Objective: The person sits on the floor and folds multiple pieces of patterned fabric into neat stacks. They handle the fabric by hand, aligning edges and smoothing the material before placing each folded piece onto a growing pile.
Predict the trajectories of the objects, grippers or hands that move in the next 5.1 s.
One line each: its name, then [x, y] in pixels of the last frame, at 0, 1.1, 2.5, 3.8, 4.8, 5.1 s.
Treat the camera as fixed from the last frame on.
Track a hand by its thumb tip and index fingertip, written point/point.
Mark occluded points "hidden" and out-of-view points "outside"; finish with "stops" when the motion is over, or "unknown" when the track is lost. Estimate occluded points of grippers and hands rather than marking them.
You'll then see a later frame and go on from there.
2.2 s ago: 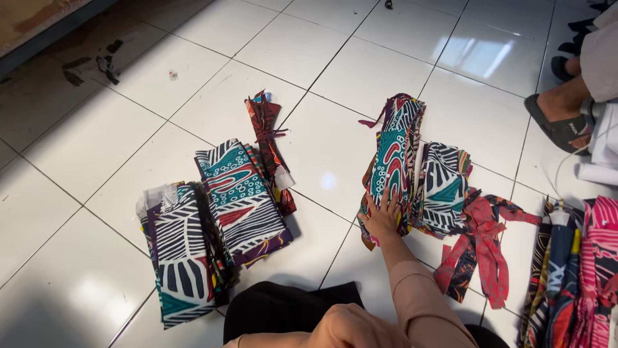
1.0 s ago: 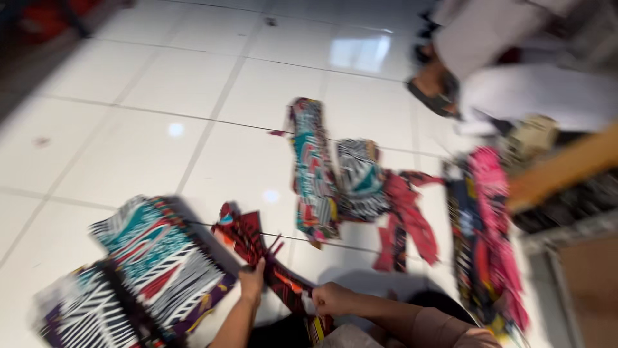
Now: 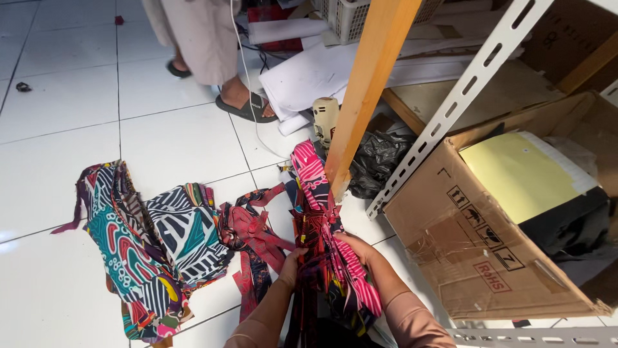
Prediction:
dark red tied fabric bundle: [311, 253] [248, 278] hidden hidden hidden hidden
bunch of pink, navy and yellow tied fabric bundles: [333, 237] [338, 228] [323, 234] [310, 228] stops
left hand: [308, 246]/[315, 247] [268, 259]/[268, 250] [323, 243]/[305, 229] outside outside outside
right hand: [335, 232]/[334, 232] [341, 232]/[327, 231] [317, 241]/[321, 207] outside outside outside/[180, 327]

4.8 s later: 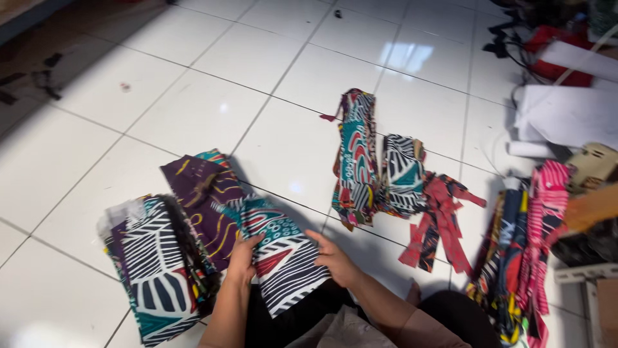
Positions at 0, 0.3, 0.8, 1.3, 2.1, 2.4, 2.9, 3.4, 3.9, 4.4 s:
teal, red and striped rectangular fabric panel: [281, 253] [330, 229] [320, 235] [320, 242] hidden hidden hidden hidden hidden hidden
black-and-white striped fabric panel with white tab: [154, 271] [154, 271] [146, 274] [245, 297] [335, 233] [334, 231] [324, 234] [333, 236] [331, 228] [348, 224]
small black, white and teal fabric piece: [403, 174] [403, 174] [403, 174] [403, 174] [410, 165] [411, 161] [330, 231] [333, 243] [329, 237] [326, 234]
stack of long patterned fabric strips: [356, 157] [356, 157] [356, 157] [356, 157] [356, 157] [356, 157] [356, 157] [356, 157] [360, 151] [370, 152]
long teal fabric with red swirls: [356, 155] [356, 155] [356, 155] [356, 155] [356, 155] [356, 155] [356, 155] [356, 155] [357, 146] [369, 147]
left hand: [261, 232]/[260, 222] [300, 221]/[289, 210] [178, 298]/[172, 299] [291, 315]/[287, 304] [319, 245]/[300, 227] [315, 241]/[302, 229] [317, 242]/[310, 234] [320, 248]/[307, 233] [318, 250]/[305, 235] [312, 227]/[302, 214]
right hand: [317, 261]/[308, 233] [358, 257]/[353, 230] [343, 255]/[346, 234] [265, 270]/[256, 267] [380, 185]/[392, 179] [406, 176]/[405, 174] [319, 259]/[323, 254] [357, 185]/[381, 169] [348, 176]/[369, 180] [374, 159]/[370, 163]

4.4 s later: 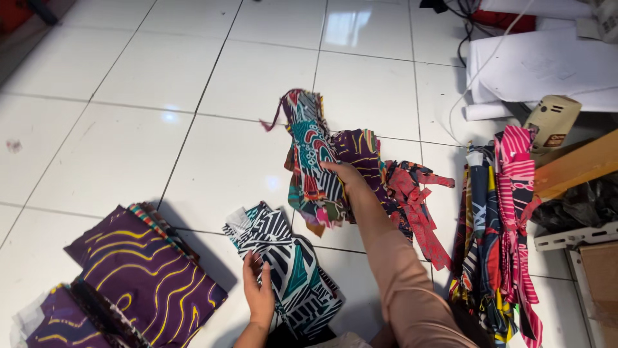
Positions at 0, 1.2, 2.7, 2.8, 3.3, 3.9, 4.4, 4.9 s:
black-and-white striped fabric panel with white tab: [280, 271] [280, 271] [276, 253] [273, 258] [268, 263] [270, 253] stops
stack of long patterned fabric strips: [315, 159] [289, 197] [381, 203] [380, 199] [384, 204] stops
stack of small patterned fabric pieces: [363, 164] [328, 174] [321, 179] stops
long teal fabric with red swirls: [312, 155] [270, 197] [373, 196] [374, 194] [372, 202] [372, 202] [372, 195] [372, 195]
thin maroon fabric scrap: [272, 122] hidden [257, 158] stops
left hand: [268, 261]/[254, 248] [259, 183]/[264, 181] [325, 257]/[318, 236] [325, 282]/[313, 254] [268, 261]/[259, 260] [317, 262]/[316, 255] [376, 267]/[372, 270] [368, 240]/[369, 246]
right hand: [321, 166]/[319, 169] [324, 194]/[335, 173] [373, 228]/[379, 204] [370, 238]/[378, 206] [294, 288]/[293, 262] [378, 244]/[375, 228] [390, 242]/[378, 237] [387, 255]/[373, 236]

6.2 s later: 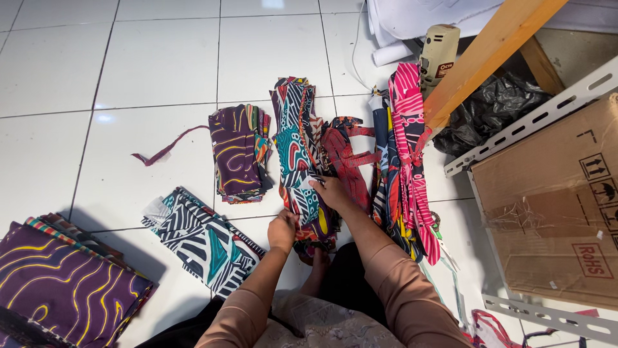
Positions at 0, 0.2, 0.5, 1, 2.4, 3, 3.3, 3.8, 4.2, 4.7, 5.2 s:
long teal fabric with red swirls: [295, 158] [294, 158] [293, 157] [294, 159] [254, 183] [210, 230] [207, 228] [204, 245] [200, 242] stops
red fabric tie strip: hidden hidden hidden hidden hidden hidden hidden hidden hidden [356, 132] [380, 151]
left hand: [297, 216]/[292, 218] [294, 210]/[288, 214] [297, 211]/[288, 214] [312, 219]/[309, 216] [268, 242]/[263, 229] [229, 259]/[223, 254] [224, 257]/[219, 253] [203, 265]/[193, 254] outside outside/[366, 344] outside
right hand: [310, 182]/[312, 181] [310, 183]/[312, 183] [308, 186]/[311, 185] [308, 189]/[312, 188] [241, 149]/[238, 134] [208, 217]/[203, 199] [220, 231]/[214, 215] [423, 211]/[424, 205] [363, 175]/[366, 168] [359, 145]/[359, 142] [391, 112]/[389, 111]

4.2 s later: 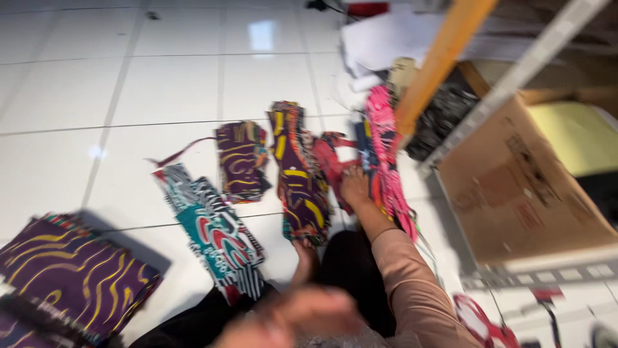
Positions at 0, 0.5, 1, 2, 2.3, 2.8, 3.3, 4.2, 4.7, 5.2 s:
long teal fabric with red swirls: [212, 234] [212, 234] [212, 234] [212, 234] [202, 234] [199, 222] [206, 219] [201, 220] [202, 198] [202, 238]
red fabric tie strip: hidden [335, 142] [354, 149] [276, 268] [274, 285] [269, 284] [269, 284] [269, 284] [269, 284] hidden
left hand: [275, 289]/[311, 286] [332, 290]/[343, 274] [312, 334]/[311, 277] [262, 285]/[267, 283] [275, 299]/[275, 291] [205, 243]/[195, 239] [189, 209]/[182, 204] [213, 228]/[201, 235] [248, 264]/[249, 265] [204, 243]/[208, 242]
right hand: [344, 179]/[346, 174] [339, 153]/[339, 152] [360, 119]/[359, 118] [243, 229]/[251, 224] [228, 248]/[240, 235] [236, 233]/[237, 217] [243, 230]/[238, 217] [220, 258]/[216, 240] [226, 202]/[222, 204] [222, 246]/[218, 240]

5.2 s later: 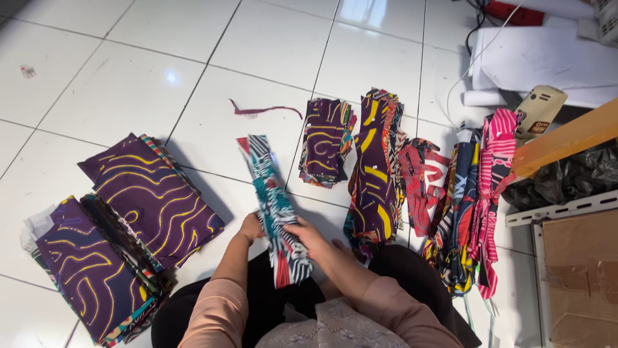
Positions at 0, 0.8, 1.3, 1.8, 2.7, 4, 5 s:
red fabric tie strip: hidden hidden [300, 214] [264, 237] [282, 201] [284, 214] [279, 217]
left hand: [268, 210]/[270, 210] [283, 221]/[285, 223] [287, 225]/[282, 225] [260, 238]/[256, 242] [277, 215]/[279, 194] [278, 218]/[280, 208] [265, 226]/[263, 228]
right hand: [287, 224]/[284, 215] [286, 222]/[281, 218] [305, 219]/[302, 220] [281, 232]/[279, 229] [288, 216]/[287, 212] [290, 216]/[286, 214] [295, 216]/[294, 216]

